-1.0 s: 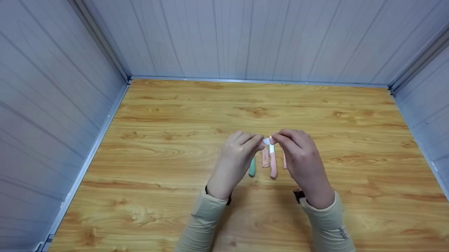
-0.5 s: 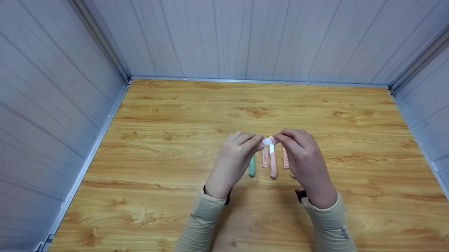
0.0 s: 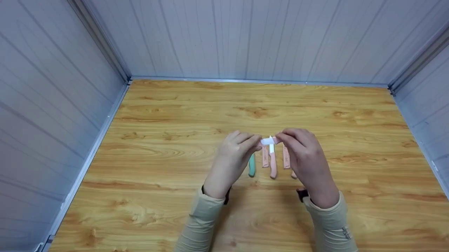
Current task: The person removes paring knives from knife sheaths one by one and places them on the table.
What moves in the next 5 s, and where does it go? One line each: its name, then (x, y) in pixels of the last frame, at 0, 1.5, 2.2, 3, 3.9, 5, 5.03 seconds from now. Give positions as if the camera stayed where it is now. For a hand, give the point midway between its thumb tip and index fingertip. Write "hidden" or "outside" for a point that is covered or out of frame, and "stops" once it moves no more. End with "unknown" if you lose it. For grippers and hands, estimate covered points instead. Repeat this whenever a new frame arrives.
pink-handled paring knife with white blade: (276, 140) (295, 134) (293, 134) (294, 132) (316, 145) (319, 155) (320, 155)
pink knife sheath: (258, 143) (246, 140) (250, 145) (268, 151) (294, 159) (308, 160) (308, 159)
left hand: (259, 141) (248, 136) (251, 144) (272, 154) (292, 153) (304, 160) (304, 160)
right hand: (278, 137) (296, 131) (292, 134) (291, 133) (312, 144) (317, 153) (317, 153)

